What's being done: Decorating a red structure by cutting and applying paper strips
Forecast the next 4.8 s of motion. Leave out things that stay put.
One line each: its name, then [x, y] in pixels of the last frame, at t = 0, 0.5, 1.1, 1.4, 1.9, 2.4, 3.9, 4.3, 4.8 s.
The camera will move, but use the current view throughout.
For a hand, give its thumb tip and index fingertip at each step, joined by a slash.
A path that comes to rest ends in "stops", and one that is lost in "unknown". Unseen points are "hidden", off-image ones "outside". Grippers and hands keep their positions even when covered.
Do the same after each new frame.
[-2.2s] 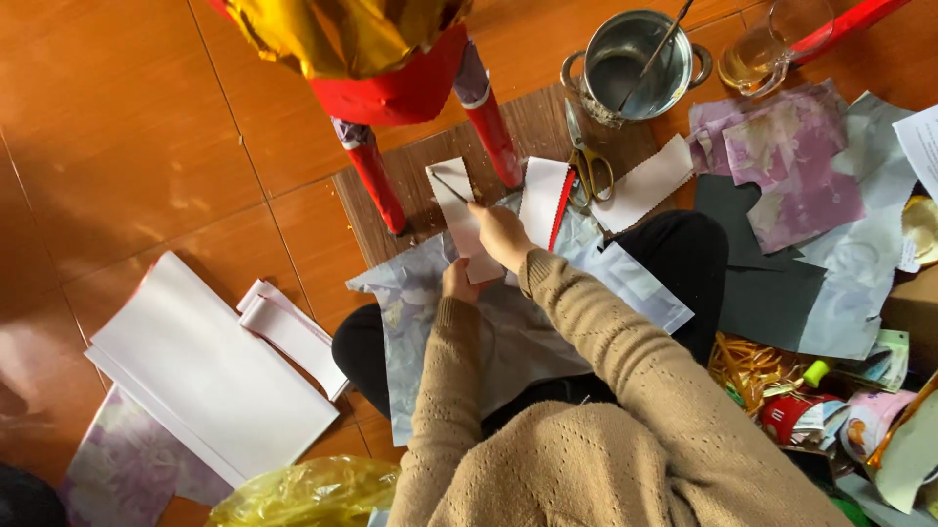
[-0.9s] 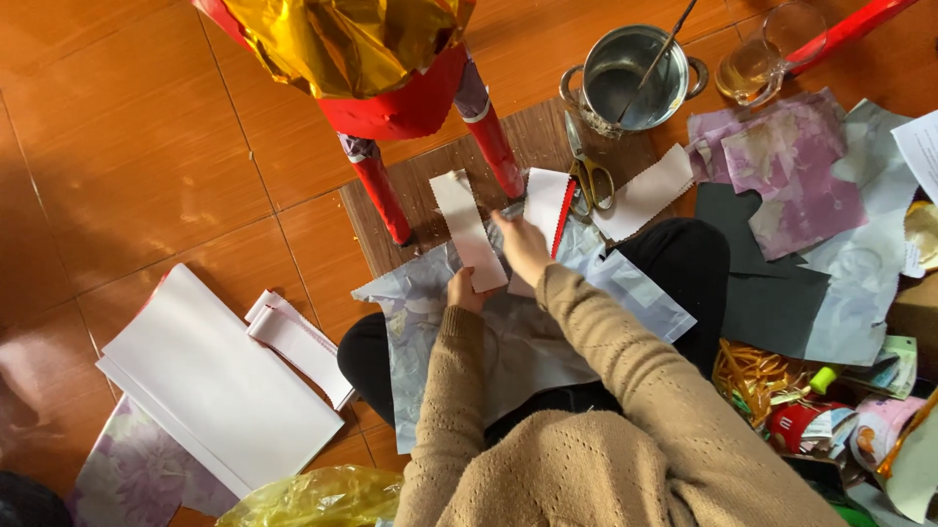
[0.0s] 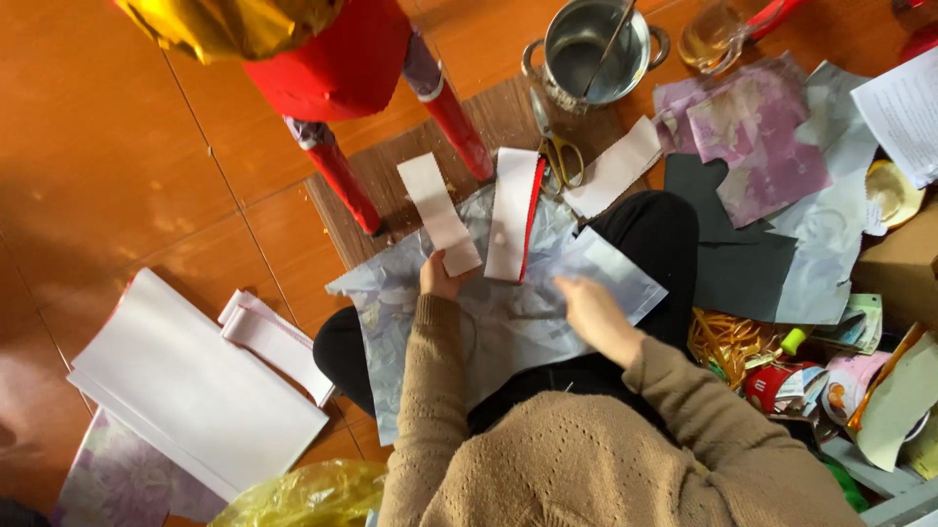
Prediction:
thin glue applicator stick: [539, 272] [560, 217] [587, 145] [601, 107] stops
red paper strip with white back: [438, 214] [438, 210] [394, 210] hidden hidden outside outside outside outside
left hand: [441, 244]/[435, 250] [423, 214]/[433, 211] [337, 252]/[329, 225] unknown
right hand: [569, 299]/[551, 285] [527, 129]/[519, 128] [513, 156]/[488, 154] unknown

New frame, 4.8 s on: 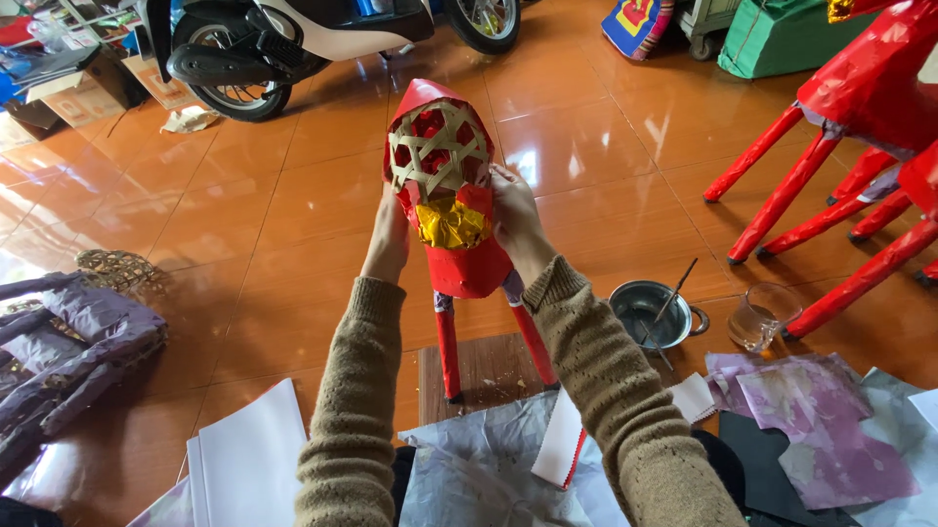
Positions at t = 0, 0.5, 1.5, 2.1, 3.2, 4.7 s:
thin glue applicator stick: [660, 351] [660, 351] [660, 351] [666, 324] [573, 434] [513, 386]
red paper strip with white back: [560, 441] [560, 441] [560, 441] [575, 419] [518, 411] [508, 411]
left hand: [396, 159]/[407, 150] [390, 177]/[384, 144] [467, 378]/[476, 384] [556, 462]/[543, 449] [518, 431]/[517, 429] [509, 440]/[508, 452]
right hand: [489, 162]/[482, 160] [508, 177]/[495, 139] [549, 382]/[535, 383] [671, 343]/[670, 330] [592, 444]/[583, 438] [537, 417]/[528, 409]

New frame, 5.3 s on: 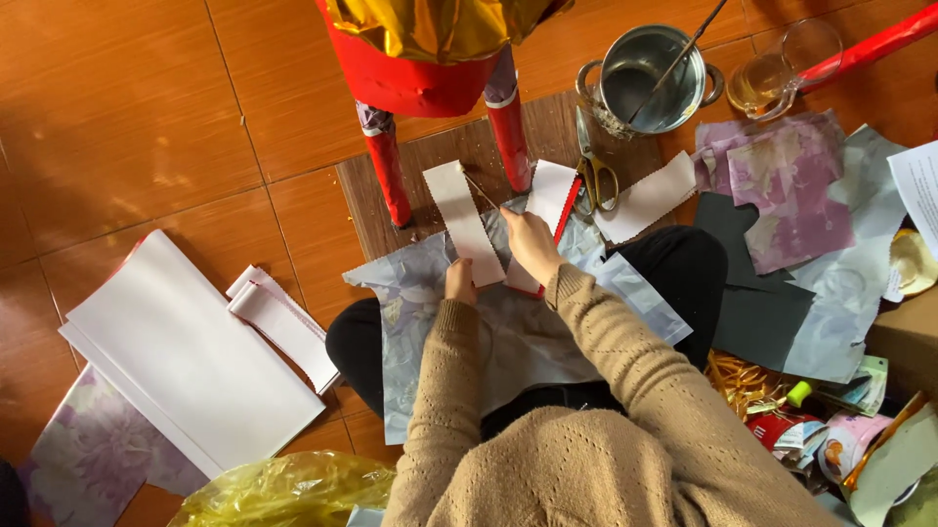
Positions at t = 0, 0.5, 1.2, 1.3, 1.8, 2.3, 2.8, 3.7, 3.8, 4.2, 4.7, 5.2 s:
thin glue applicator stick: [485, 196] [475, 194] [531, 237] [611, 183] [666, 132] stops
red paper strip with white back: [463, 222] [456, 222] [446, 212] [442, 205] [512, 290] hidden hidden hidden hidden hidden hidden hidden
left hand: [472, 256]/[470, 251] [455, 265]/[464, 254] [459, 254]/[455, 249] [451, 232]/[444, 229] [479, 220]/[480, 210] [81, 206]/[63, 185] unknown
right hand: [511, 224]/[499, 212] [499, 231]/[482, 215] [545, 256]/[534, 239] [625, 226]/[620, 206] [514, 229]/[496, 205] unknown

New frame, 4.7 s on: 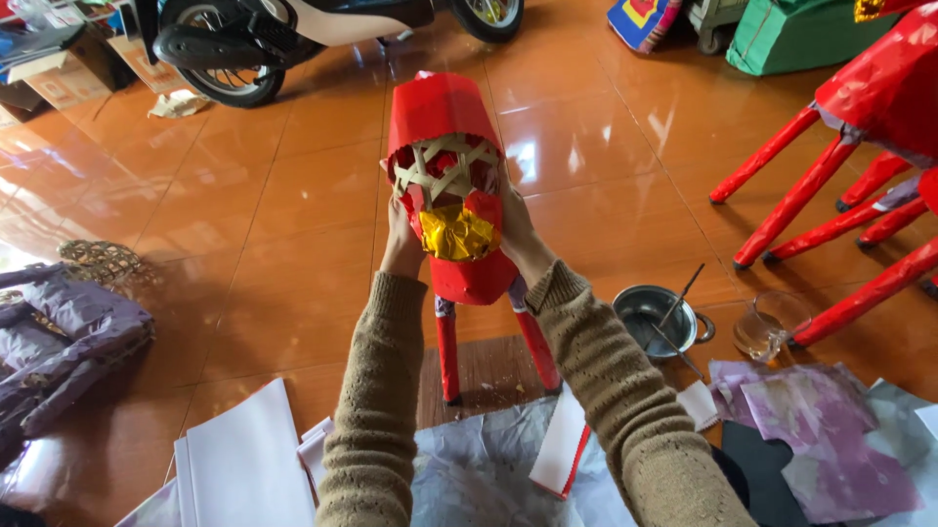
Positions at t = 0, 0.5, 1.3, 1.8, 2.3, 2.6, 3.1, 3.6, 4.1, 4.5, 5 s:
thin glue applicator stick: [676, 350] [676, 350] [676, 350] [676, 350] [676, 350] [679, 338] [654, 343] [550, 417] [501, 394] [521, 482] [511, 407]
red paper strip with white back: [560, 442] [560, 442] [560, 442] [569, 427] [567, 423] [554, 450] [507, 411] [510, 408] [510, 416] [509, 415] [502, 415]
left hand: [413, 169]/[427, 155] [388, 158]/[390, 137] [457, 367]/[460, 366] [526, 449]/[526, 449] [536, 461]/[537, 464] [526, 466]/[527, 466] [499, 440]/[502, 437] [522, 448]/[517, 436] [516, 451]/[512, 450] [509, 455]/[507, 461] [504, 447]/[500, 452]
right hand: [493, 179]/[484, 164] [513, 148]/[502, 118] [544, 437]/[541, 417] [563, 462]/[557, 453] [541, 492]/[538, 480] [644, 386]/[649, 373] [674, 371]/[667, 367] [580, 448]/[572, 436] [532, 434]/[520, 414] [560, 524]/[551, 516] [543, 451]/[528, 430]

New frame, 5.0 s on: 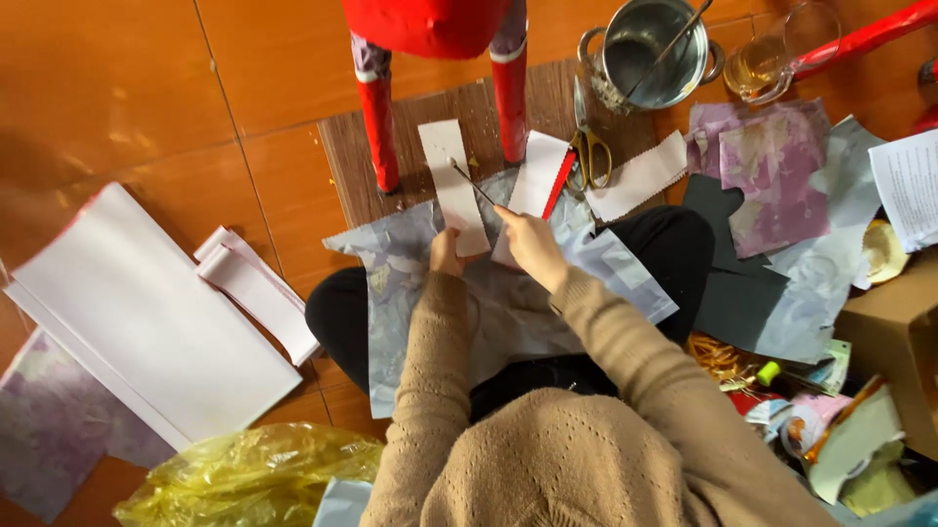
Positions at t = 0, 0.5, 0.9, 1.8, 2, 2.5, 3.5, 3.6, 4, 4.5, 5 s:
thin glue applicator stick: [478, 189] [454, 154] [455, 155] [612, 169] [660, 84] hidden hidden hidden hidden [663, 114] [663, 114]
red paper strip with white back: [453, 187] [455, 185] [449, 182] [449, 167] [473, 151] [482, 149] outside outside outside outside outside
left hand: [461, 225]/[453, 227] [459, 226]/[456, 225] [446, 227]/[450, 217] [459, 202]/[456, 191] [470, 156]/[465, 150] [512, 208]/[484, 157] unknown
right hand: [515, 231]/[495, 210] [486, 196]/[472, 174] [483, 196]/[468, 174] [619, 206]/[611, 186] [666, 132]/[661, 111] [567, 164]/[568, 172] unknown

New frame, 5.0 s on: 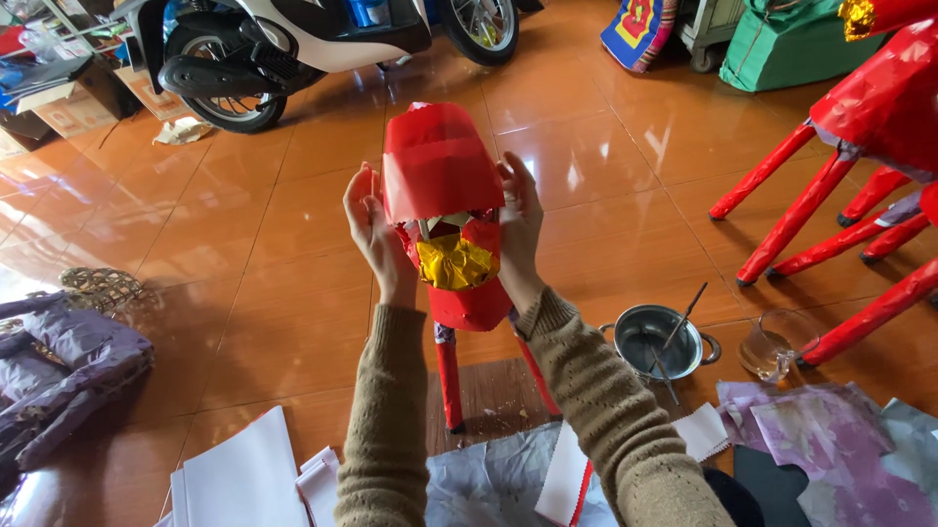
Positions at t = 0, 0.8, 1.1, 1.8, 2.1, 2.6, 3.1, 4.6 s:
thin glue applicator stick: [667, 381] [667, 381] [667, 381] [667, 381] [667, 381] [693, 367] [648, 439] [521, 423]
red paper strip with white back: [443, 179] [453, 182] hidden hidden hidden [357, 207] hidden hidden
red paper strip with white back: [564, 474] [564, 474] [564, 474] [567, 443] [569, 456] [520, 450] [524, 442] [509, 442]
left hand: [368, 197]/[364, 169] [409, 231]/[401, 203] [382, 259]/[376, 235] [535, 451]/[541, 476] [545, 488]/[546, 494] [503, 481]/[509, 480] [526, 479]/[527, 476] [511, 475]/[503, 485]
right hand: [496, 196]/[506, 153] [486, 196]/[484, 153] [529, 273]/[524, 241] [553, 488]/[552, 493] outside/[550, 513] [694, 390]/[693, 377] [665, 476]/[652, 465] [544, 464]/[533, 446]

